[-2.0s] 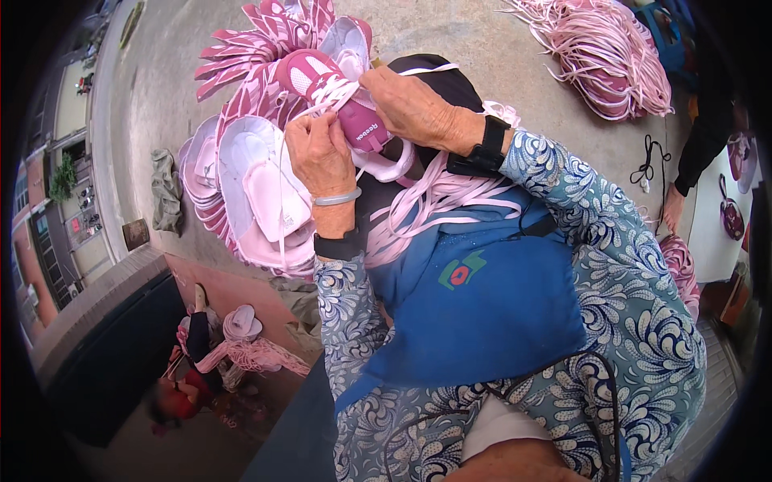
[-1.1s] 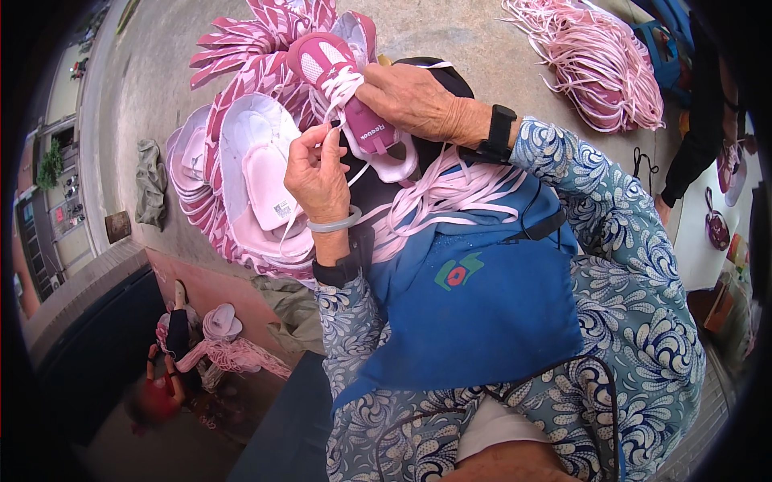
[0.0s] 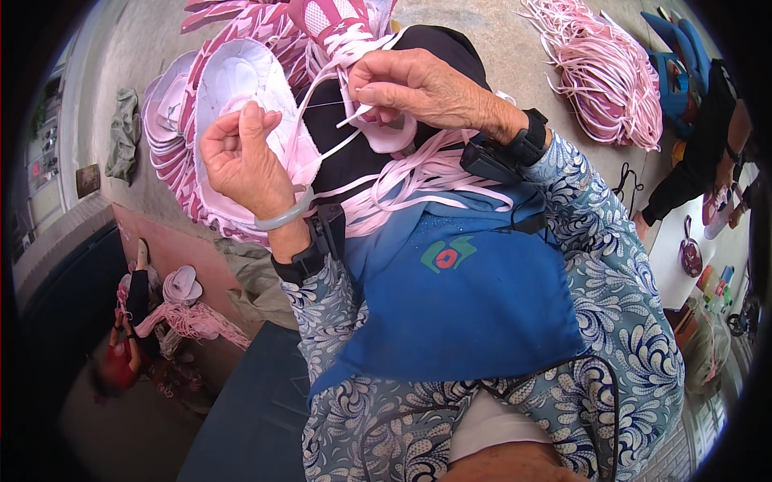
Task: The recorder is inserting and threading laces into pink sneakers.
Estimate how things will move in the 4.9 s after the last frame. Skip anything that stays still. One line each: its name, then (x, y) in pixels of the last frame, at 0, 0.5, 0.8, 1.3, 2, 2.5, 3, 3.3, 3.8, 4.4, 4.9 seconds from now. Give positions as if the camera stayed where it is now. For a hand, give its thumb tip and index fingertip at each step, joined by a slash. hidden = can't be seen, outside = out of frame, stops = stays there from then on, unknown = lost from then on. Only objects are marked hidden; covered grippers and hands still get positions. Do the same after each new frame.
pink Reebok sneaker upper: (350, 51) (347, 46) (347, 46) (347, 46) (365, 60) (358, 53) stops
light pink shoelace: (340, 72) (336, 78) (340, 70) (348, 62) (356, 52) (351, 50) (356, 47) (359, 47) (357, 48) (378, 48) (365, 52)
left hand: (262, 104)/(252, 108) (360, 107)/(351, 97) (361, 97)/(355, 91) (293, 106)/(297, 93) (342, 87)/(340, 84) (341, 78)/(337, 77) (360, 80)/(356, 78) (352, 80)/(350, 75) (349, 68)/(342, 65) (394, 124)/(408, 128) (375, 106)/(386, 98)
right hand: (367, 87)/(364, 93) (359, 81)/(356, 88) (362, 82)/(358, 81) (383, 64)/(378, 69) (420, 143)/(424, 139) (383, 105)/(383, 123) (390, 108)/(389, 124) (391, 106)/(390, 125) (391, 108)/(388, 126) (599, 16)/outside (395, 78)/(391, 62)

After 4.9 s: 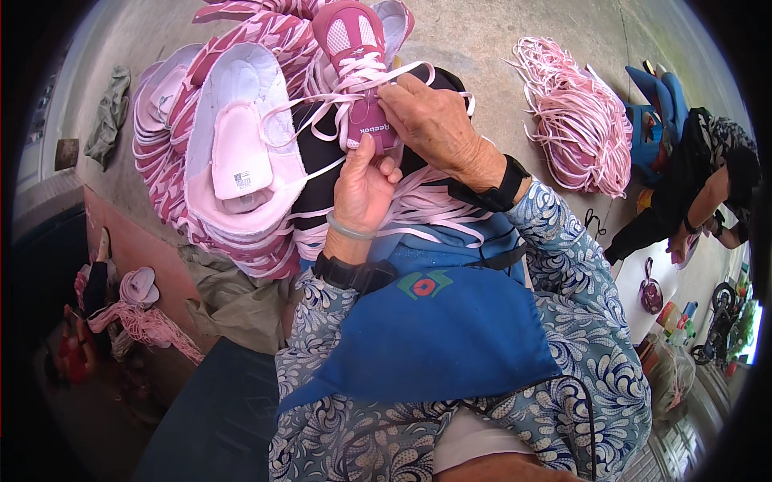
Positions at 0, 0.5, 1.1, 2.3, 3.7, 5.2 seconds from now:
pink Reebok sneaker upper: (362, 78) (362, 80) (367, 90) (376, 97) (369, 101) (377, 105)
light pink shoelace: (365, 80) (371, 90) (384, 97) (376, 84) (366, 77) (388, 92)
left hand: (364, 133)/(375, 127) (394, 113)/(430, 125) (530, 197)/(523, 208) (355, 95)/(352, 87) (350, 77)/(344, 73) (349, 103)/(358, 89)
right hand: (388, 109)/(387, 93) (509, 170)/(508, 163) (425, 129)/(427, 131) (398, 116)/(407, 91) (384, 108)/(392, 100) (418, 109)/(427, 120)

